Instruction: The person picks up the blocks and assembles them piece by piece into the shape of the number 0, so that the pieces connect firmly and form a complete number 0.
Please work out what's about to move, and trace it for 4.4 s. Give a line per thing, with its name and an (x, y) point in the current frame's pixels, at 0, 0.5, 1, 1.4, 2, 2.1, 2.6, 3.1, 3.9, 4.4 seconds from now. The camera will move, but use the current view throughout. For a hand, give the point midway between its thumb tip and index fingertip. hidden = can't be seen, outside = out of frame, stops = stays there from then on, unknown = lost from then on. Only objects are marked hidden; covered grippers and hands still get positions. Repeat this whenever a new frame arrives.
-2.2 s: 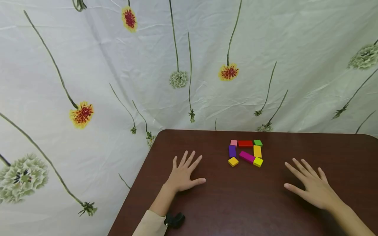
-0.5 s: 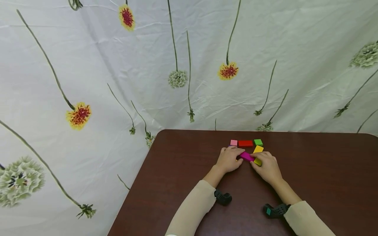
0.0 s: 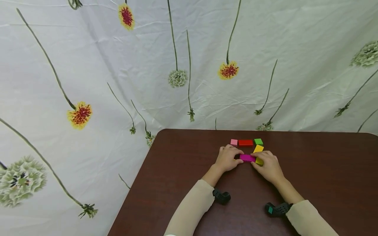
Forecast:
magenta rectangular block: (247, 158) (247, 160) (247, 172) (245, 187) (244, 197) stops
left hand: (236, 157) (235, 159) (235, 172) (232, 186) (232, 198) stops
right hand: (243, 159) (244, 160) (244, 173) (242, 187) (241, 198) (241, 198) (241, 198) (254, 167) (254, 161) (254, 165)

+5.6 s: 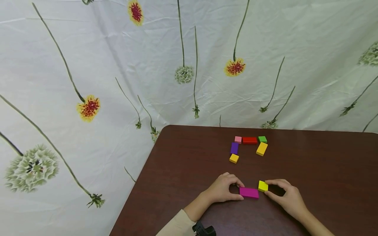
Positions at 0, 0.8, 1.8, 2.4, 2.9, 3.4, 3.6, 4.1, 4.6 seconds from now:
left hand: (236, 193) (236, 193) (236, 193) (236, 193) (236, 193) (236, 193) (234, 183) (226, 157) (228, 158)
right hand: (256, 187) (256, 190) (256, 189) (251, 187) (249, 190) stops

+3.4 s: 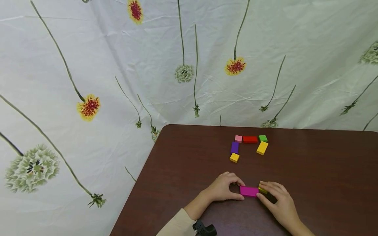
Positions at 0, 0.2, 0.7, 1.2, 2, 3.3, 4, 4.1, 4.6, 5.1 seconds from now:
orange-yellow square block: (234, 157) (234, 157) (235, 158) (235, 157) (235, 167) (234, 183) (235, 184) stops
left hand: (237, 192) (235, 182) (227, 156) (228, 157) (226, 168) (226, 186) (227, 187) (227, 186) (234, 188) (234, 188)

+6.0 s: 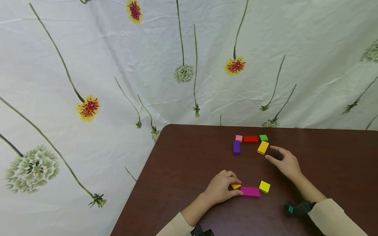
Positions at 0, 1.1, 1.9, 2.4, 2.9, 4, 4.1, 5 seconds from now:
yellow rectangular block: (263, 147) (263, 148) (264, 162) (265, 170) (265, 172) stops
right hand: (261, 151) (256, 148) (258, 162) (257, 169) (258, 171) (259, 173) (259, 173) (255, 179)

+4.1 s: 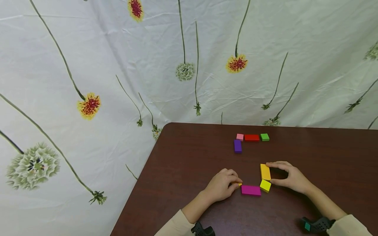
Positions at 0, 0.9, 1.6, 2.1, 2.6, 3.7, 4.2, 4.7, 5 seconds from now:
purple rectangular block: (237, 146) (237, 146) (237, 146) (237, 146) (237, 146) (238, 147) (238, 151) (234, 160) (234, 164)
left hand: (232, 183) (233, 183) (233, 183) (231, 179) (228, 151) (230, 146) (230, 150) (226, 159) (226, 163)
right hand: (260, 172) (256, 178) stops

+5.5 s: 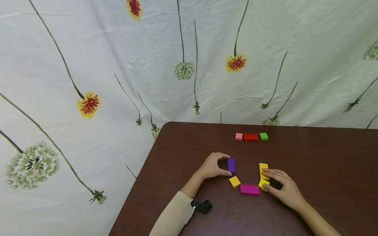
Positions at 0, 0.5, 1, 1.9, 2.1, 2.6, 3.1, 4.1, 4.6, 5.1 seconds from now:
left hand: (223, 165) (224, 167) (223, 167) (223, 168) (221, 165) (226, 171) stops
right hand: (253, 179) (253, 179) (253, 179) (254, 179) (253, 179) (253, 179) (253, 179) (260, 142) (256, 135) (256, 135)

